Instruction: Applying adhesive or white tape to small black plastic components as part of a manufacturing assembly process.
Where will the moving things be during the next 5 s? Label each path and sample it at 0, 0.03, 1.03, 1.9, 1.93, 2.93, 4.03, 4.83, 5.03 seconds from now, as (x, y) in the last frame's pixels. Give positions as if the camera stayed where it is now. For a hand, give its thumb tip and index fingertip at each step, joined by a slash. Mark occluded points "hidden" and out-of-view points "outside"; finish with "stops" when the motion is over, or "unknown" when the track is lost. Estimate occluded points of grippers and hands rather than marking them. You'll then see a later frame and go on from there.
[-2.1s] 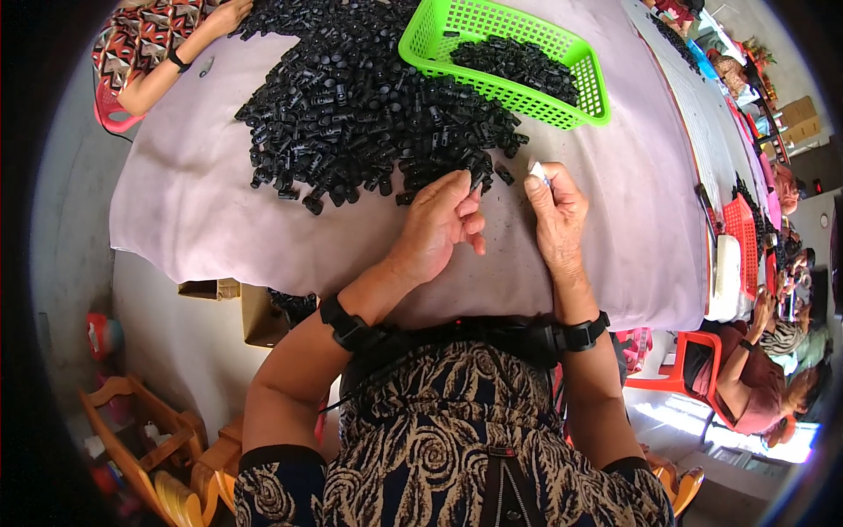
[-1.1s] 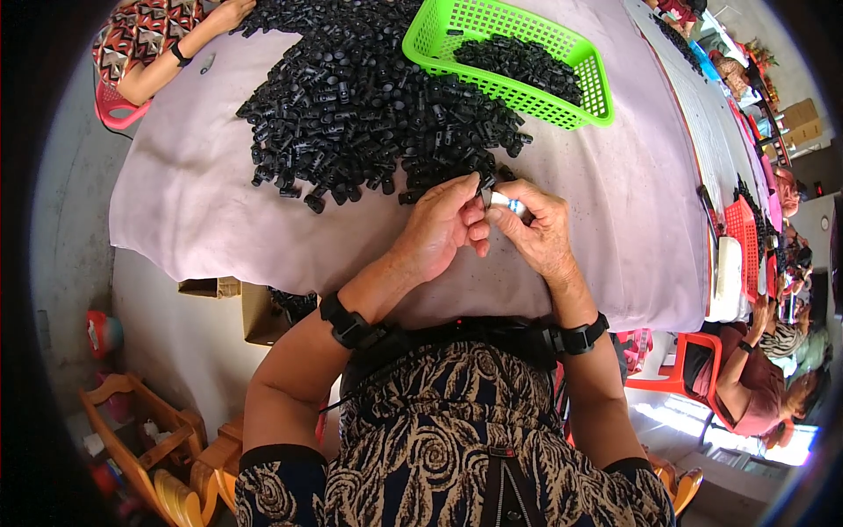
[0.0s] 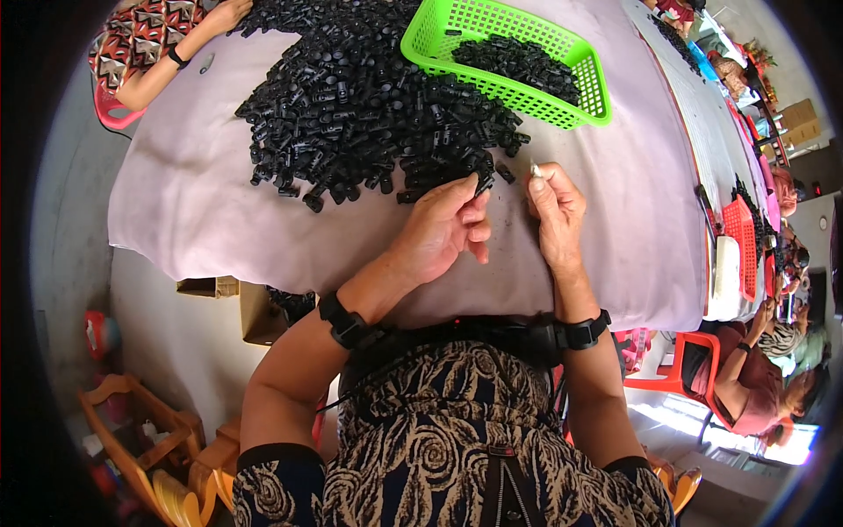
small blade with white and blue wrapped handle: (536, 173) (534, 174) (526, 187) (587, 77) (583, 79) (499, 174) (533, 176) stops
small black plastic component: (506, 173) (506, 173) (506, 173) (506, 173) (506, 173) hidden (496, 184) stops
left hand: (470, 175)/(476, 205) (470, 176)/(477, 206) (481, 182)/(483, 214) (470, 173)/(471, 207) (468, 172)/(468, 206) (478, 179)/(474, 204) (483, 185)/(497, 193) stops
right hand: (527, 178)/(526, 186) (523, 180)/(524, 186) (499, 188)/(495, 192) (549, 83)/(554, 94) (551, 82)/(555, 91) (508, 181)/(511, 168) (499, 186)/(499, 176) stops

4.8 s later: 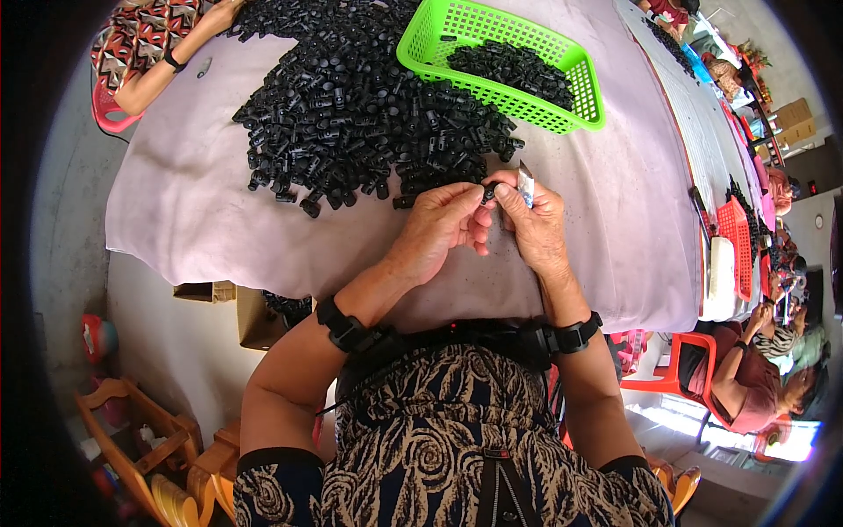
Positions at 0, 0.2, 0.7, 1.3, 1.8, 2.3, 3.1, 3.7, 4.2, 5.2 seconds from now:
small blade with white and blue wrapped handle: (526, 186) (528, 186) (521, 192) (523, 192) (533, 189) (518, 194) (521, 192) (525, 180) (560, 142) (529, 165)
left hand: (477, 191)/(491, 205) (476, 190)/(492, 201) (477, 192)/(490, 193) (478, 193)/(487, 192) (478, 193)/(486, 190) (476, 193)/(484, 189) (478, 196)/(485, 192) (480, 192)/(487, 190) (482, 197)/(490, 200) (484, 209)/(490, 215)
right hand: (497, 189)/(490, 186) (499, 189)/(490, 185) (489, 199)/(491, 186) (493, 196)/(492, 191) (508, 194)/(496, 190) (490, 198)/(492, 186) (496, 194)/(489, 184) (503, 185)/(498, 182) (533, 133)/(531, 138) (511, 165)/(513, 174)

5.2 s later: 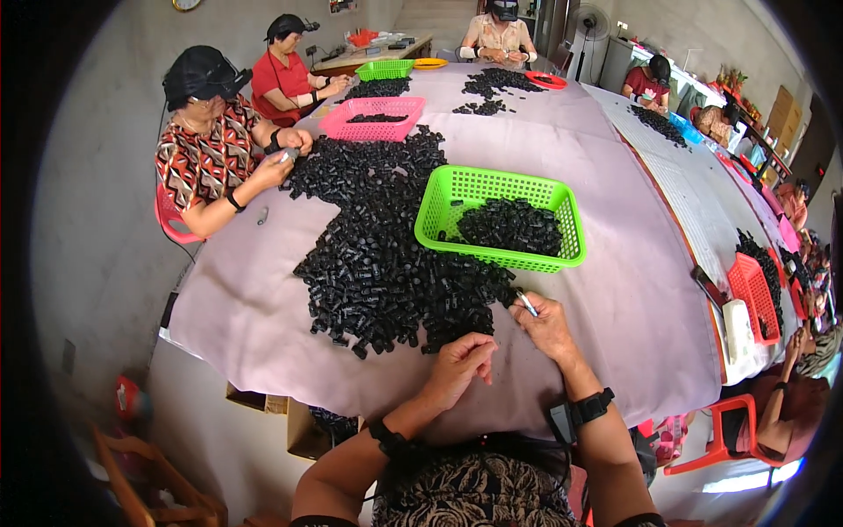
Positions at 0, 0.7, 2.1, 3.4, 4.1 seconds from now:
small blade with white and blue wrapped handle: (528, 304) (525, 304) (516, 303) (523, 303) (520, 324)
left hand: (491, 347)/(497, 351) (499, 362)/(504, 363) (362, 481)/(374, 481) (364, 450)/(377, 443) (366, 465)/(379, 457)
right hand: (514, 308)/(517, 314) (512, 309)/(516, 314) (511, 307)/(513, 312) (512, 308)/(517, 311) (451, 431)/(446, 422)

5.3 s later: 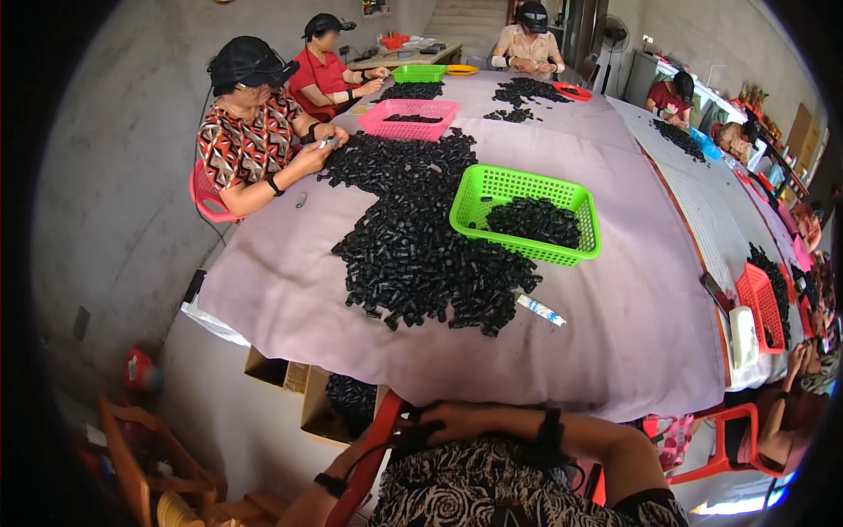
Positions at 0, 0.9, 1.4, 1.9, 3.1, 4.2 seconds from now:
left hand: (391, 440)/(396, 431) (392, 466)/(395, 462) (408, 459)/(418, 449) (399, 461)/(404, 461) (413, 457)/(417, 439) (413, 455)/(425, 447)

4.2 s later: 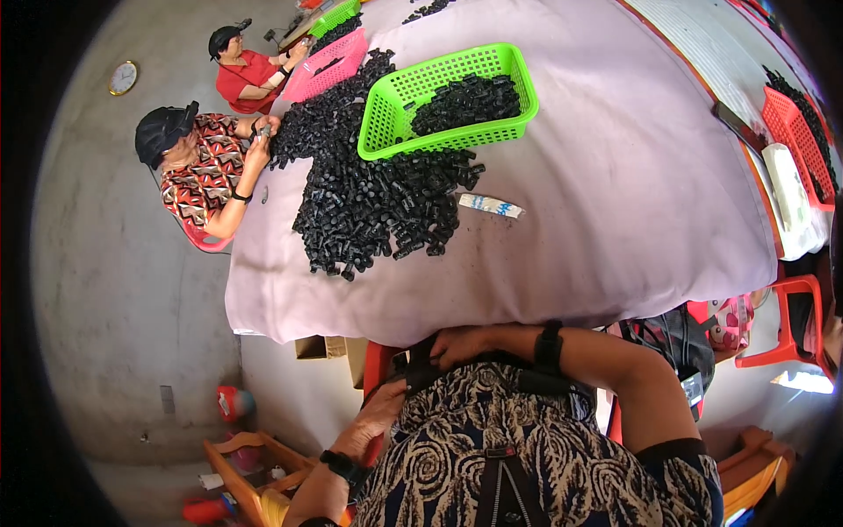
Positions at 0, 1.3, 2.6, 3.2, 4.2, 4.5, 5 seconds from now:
white tissue: hidden hidden (384, 334) (398, 322) hidden hidden hidden
left hand: (417, 395)/(429, 384) (420, 398)/(424, 396) (349, 337)/(362, 329) (384, 322)/(389, 314) outside outside outside
right hand: (443, 371)/(443, 370) (430, 357)/(428, 348) (427, 352)/(411, 334) (408, 317)/(408, 315) outside outside outside

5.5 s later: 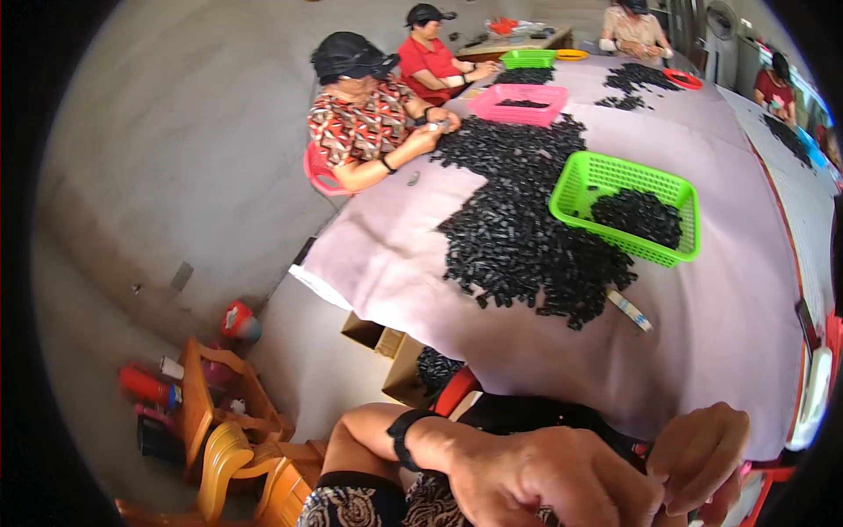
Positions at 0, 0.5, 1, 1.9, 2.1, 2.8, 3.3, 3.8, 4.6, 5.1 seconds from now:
left hand: outside outside outside (455, 429)/(454, 430) (453, 440)/(455, 439) (452, 444)/(456, 443) (463, 430)/(461, 431) (479, 425)/(491, 410) (486, 422)/(489, 411) (486, 423)/(487, 399)
right hand: (707, 521)/(685, 510) (723, 526)/(690, 510) (710, 518)/(680, 501) (510, 424)/(504, 423) (496, 427)/(487, 426) (493, 435)/(483, 433) (490, 427)/(485, 423) (490, 430)/(488, 428) stops

